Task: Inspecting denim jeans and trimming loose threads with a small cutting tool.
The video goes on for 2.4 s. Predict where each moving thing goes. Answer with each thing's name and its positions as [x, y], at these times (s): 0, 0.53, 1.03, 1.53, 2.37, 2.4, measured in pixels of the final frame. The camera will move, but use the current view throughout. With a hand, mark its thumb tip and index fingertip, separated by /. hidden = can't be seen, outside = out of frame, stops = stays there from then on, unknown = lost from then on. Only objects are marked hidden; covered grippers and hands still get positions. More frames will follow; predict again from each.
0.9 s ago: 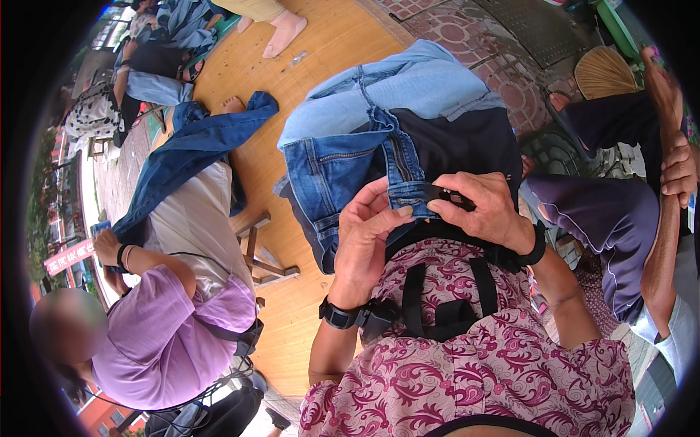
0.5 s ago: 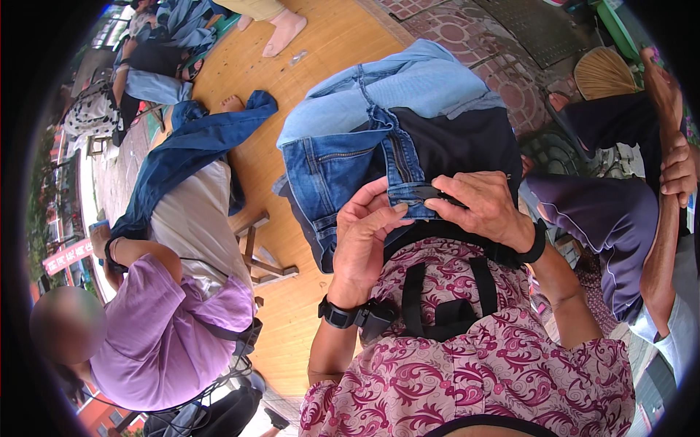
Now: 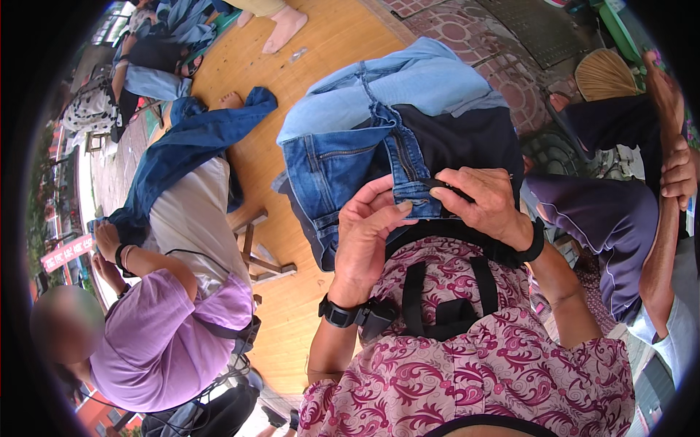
black thread snips: [444, 187] [463, 166] [459, 181] [424, 194] [436, 187] [442, 184]
left hand: [403, 203]/[400, 175] [405, 206]/[400, 176] [401, 208]/[398, 176] [401, 213]/[379, 172] stops
right hand: [434, 194]/[443, 175] [441, 174]/[452, 154] [446, 188]/[457, 166] [421, 203]/[429, 180] [430, 196]/[437, 174] [433, 194]/[439, 172]

